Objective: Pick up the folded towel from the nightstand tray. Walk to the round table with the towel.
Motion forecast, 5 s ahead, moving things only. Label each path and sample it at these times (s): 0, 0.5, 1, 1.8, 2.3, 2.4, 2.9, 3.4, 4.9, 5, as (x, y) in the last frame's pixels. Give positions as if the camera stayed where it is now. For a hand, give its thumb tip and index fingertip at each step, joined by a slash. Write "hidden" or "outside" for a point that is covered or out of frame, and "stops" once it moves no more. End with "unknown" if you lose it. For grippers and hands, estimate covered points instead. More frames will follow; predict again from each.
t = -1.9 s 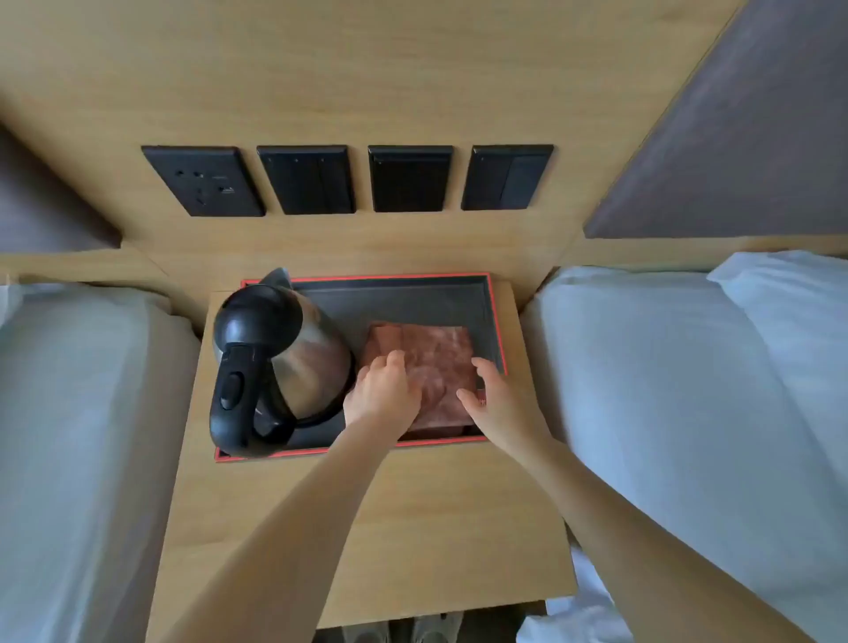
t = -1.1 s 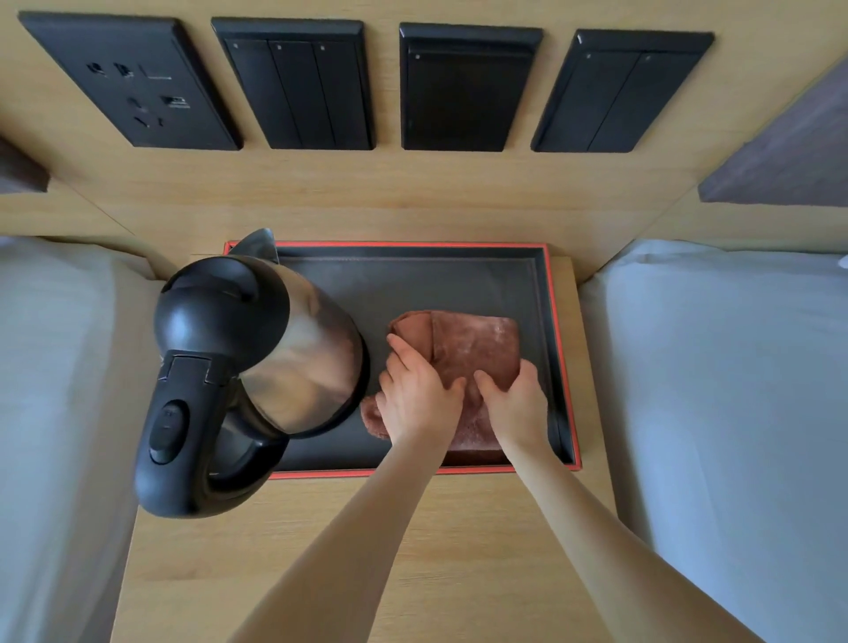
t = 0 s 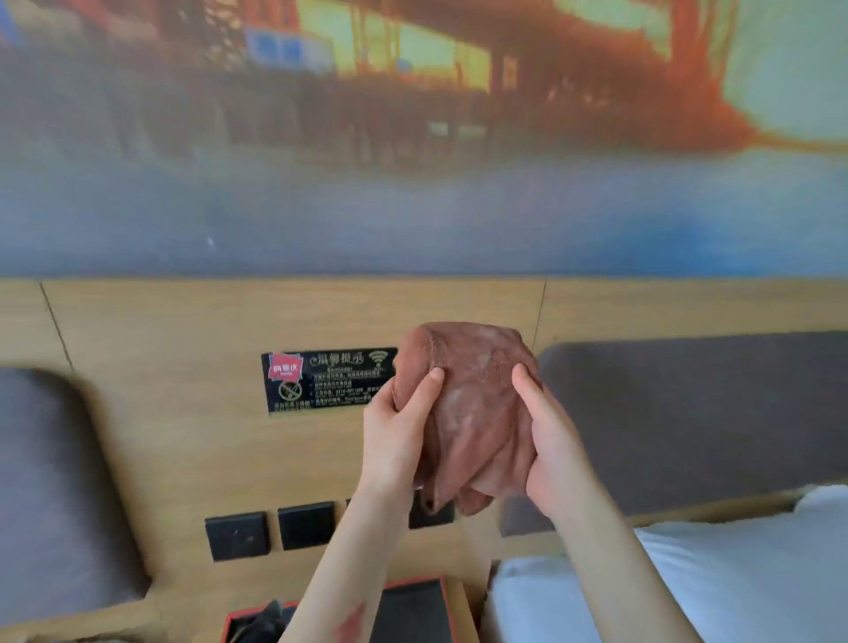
reddish-brown towel: (469, 414) (531, 295) outside hidden hidden hidden hidden hidden hidden hidden
left hand: (447, 373)/(450, 379) (496, 217)/(503, 237) outside unknown
right hand: (506, 365)/(485, 371) (592, 228)/(547, 243) outside unknown

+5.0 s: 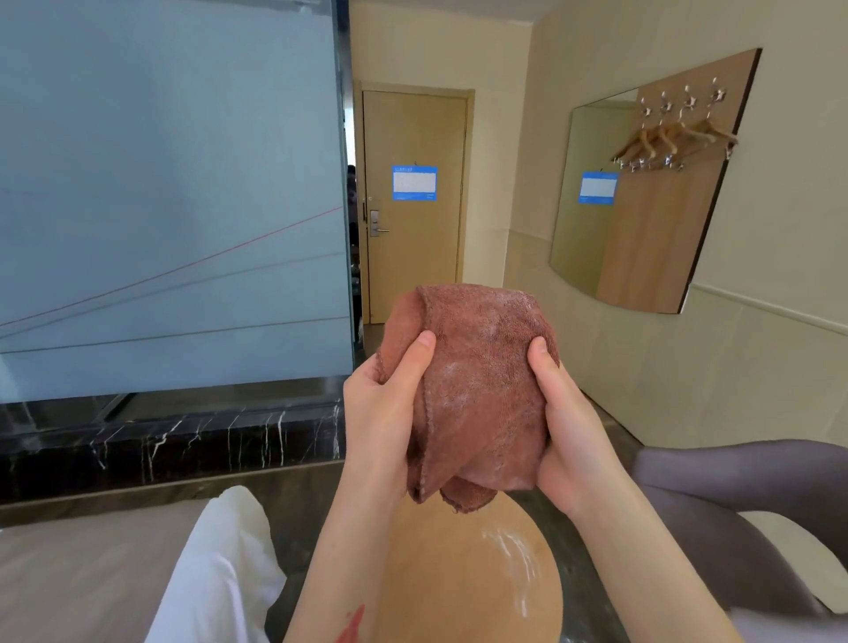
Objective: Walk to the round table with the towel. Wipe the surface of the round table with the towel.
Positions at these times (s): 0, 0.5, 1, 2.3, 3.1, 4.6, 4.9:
reddish-brown towel: (473, 392) (459, 322) (482, 300) (454, 511) (464, 579) (460, 607) (473, 601)
left hand: (434, 333)/(440, 339) (433, 285)/(436, 290) (461, 268)/(464, 271) (438, 486)/(440, 493) (450, 563)/(448, 561) (432, 595)/(427, 586) (449, 605)/(442, 603)
right hand: (530, 332)/(505, 326) (492, 284)/(477, 285) (505, 266)/(491, 268) (471, 488)/(462, 497) (481, 563)/(475, 566) (438, 628)/(460, 591) (469, 617)/(469, 584)

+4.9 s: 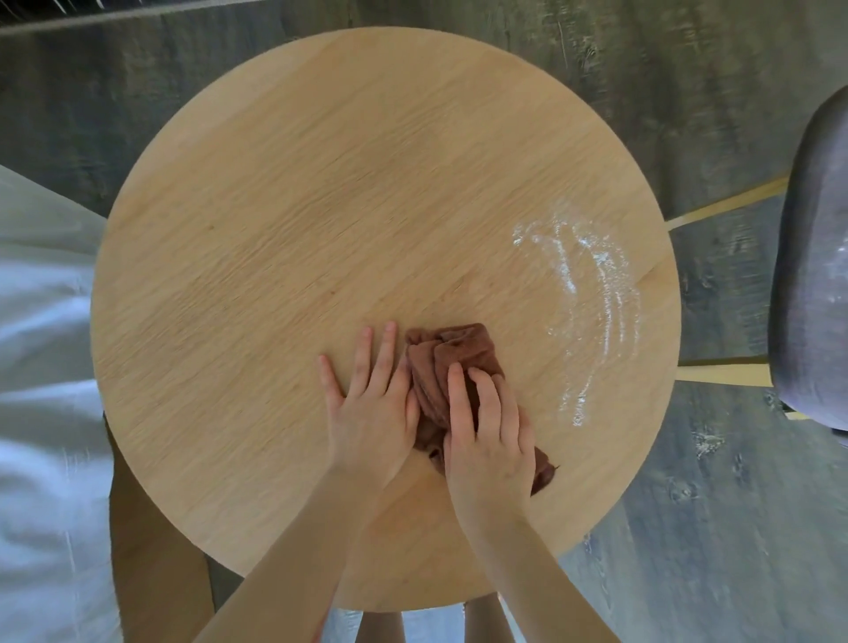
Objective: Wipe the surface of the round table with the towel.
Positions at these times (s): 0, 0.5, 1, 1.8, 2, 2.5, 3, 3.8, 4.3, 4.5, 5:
reddish-brown towel: (468, 398) (641, 346) (703, 290) (544, 264) (608, 248) (641, 150) (510, 195) (539, 183) (522, 360) (557, 390) (645, 412)
left hand: (412, 389)/(401, 363) (470, 375)/(462, 333) (469, 376)/(461, 333) (487, 329)/(471, 303) (505, 314)/(497, 276) (507, 297)/(494, 271) (499, 300)/(490, 288) (459, 313)/(422, 276) (429, 336)/(403, 292) (443, 356)/(416, 306) (496, 409)/(479, 362)
right hand: (453, 421)/(461, 366) (643, 376)/(643, 324) (719, 317)/(761, 261) (549, 283)/(536, 239) (616, 270)/(611, 223) (631, 178)/(662, 107) (519, 220)/(495, 176) (554, 193)/(564, 118) (541, 385)/(505, 337) (576, 417)/(553, 366) (654, 461)/(671, 400)

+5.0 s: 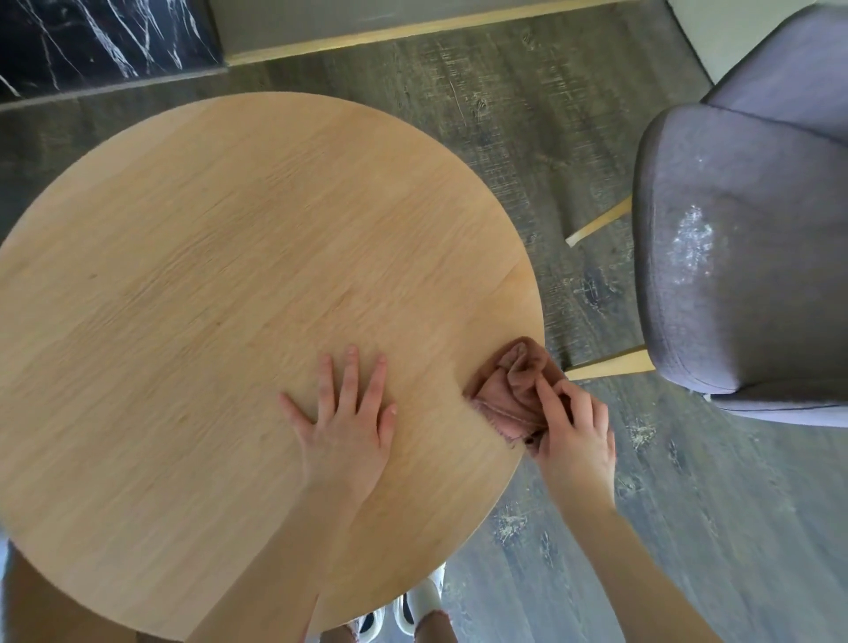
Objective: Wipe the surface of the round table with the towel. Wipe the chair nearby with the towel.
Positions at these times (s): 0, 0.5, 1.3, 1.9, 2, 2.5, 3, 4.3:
reddish-brown towel: (527, 398) (495, 374) (588, 370) (773, 162) (796, 147) outside outside (794, 232)
left hand: (389, 414)/(375, 374) (389, 403)/(379, 349) (391, 405)/(375, 345) outside/(808, 126) outside/(824, 98) outside outside (760, 324)/(680, 290)
right hand: (545, 443)/(542, 381) (514, 413)/(518, 350) (626, 413)/(615, 343) (759, 240)/outside (799, 225)/outside outside outside (789, 236)/(815, 210)

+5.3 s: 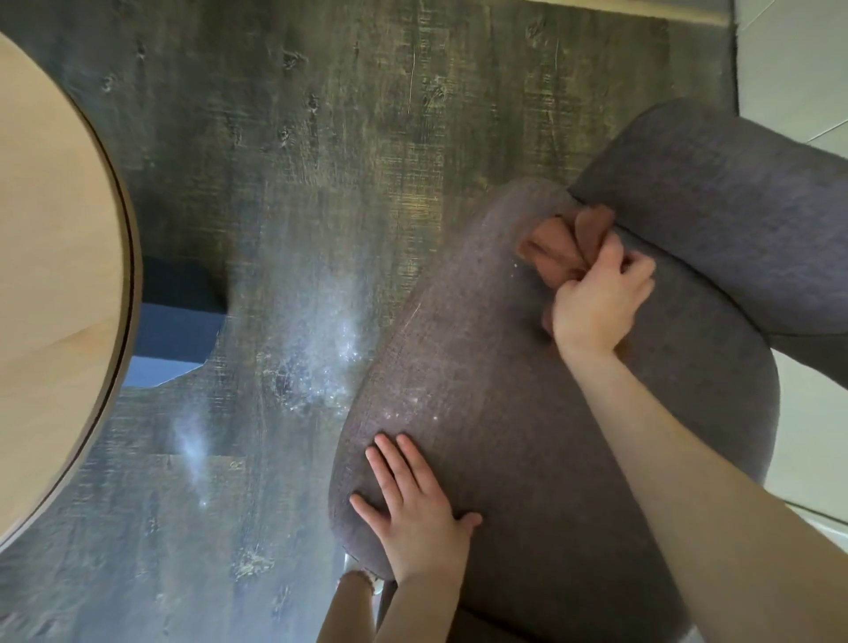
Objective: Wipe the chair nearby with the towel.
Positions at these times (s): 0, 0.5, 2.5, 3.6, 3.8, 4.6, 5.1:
reddish-brown towel: (572, 268) (434, 314) (405, 335) (575, 331) (667, 334) outside outside
left hand: (500, 566)/(404, 458) (497, 563)/(402, 458) (477, 537)/(378, 469) (479, 465)/(394, 429) (606, 352)/(582, 351) outside outside
right hand: (586, 280)/(616, 234) (432, 316)/(435, 281) (433, 358)/(437, 301) (570, 328)/(576, 279) (673, 346)/(685, 279) outside unknown

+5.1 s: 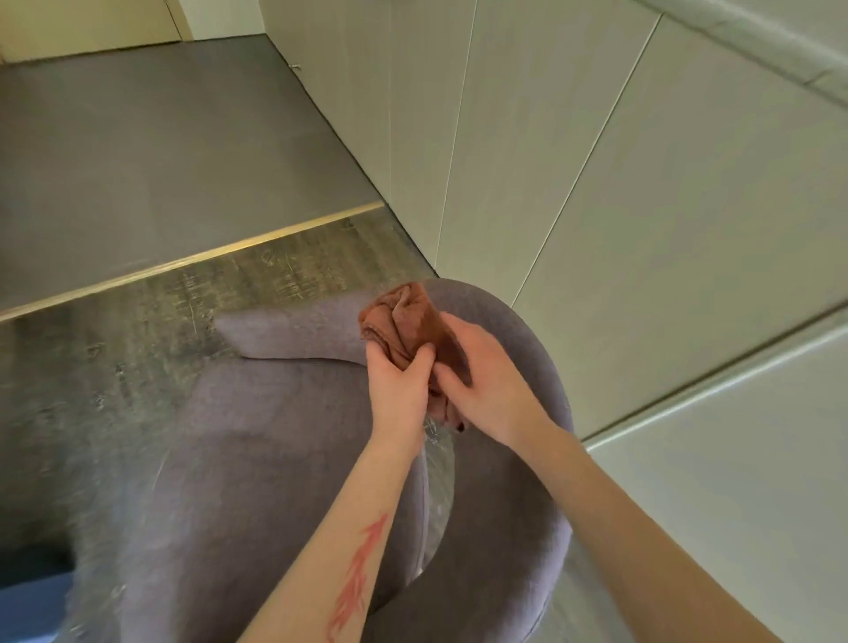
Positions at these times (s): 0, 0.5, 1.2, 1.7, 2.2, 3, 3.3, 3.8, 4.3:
reddish-brown towel: (415, 345) (431, 406) (472, 436) (434, 418) (439, 515) (491, 477) (403, 500) (467, 501) (459, 389)
left hand: (430, 344)/(406, 326) (438, 390)/(416, 379) (468, 460)/(473, 434) (429, 438)/(427, 411) (432, 528)/(434, 498) (488, 506)/(491, 462) (392, 509)/(395, 471) (472, 522)/(477, 488) (456, 421)/(454, 387)
right hand: (433, 361)/(434, 312) (505, 339)/(488, 301) (511, 334)/(491, 300) stops

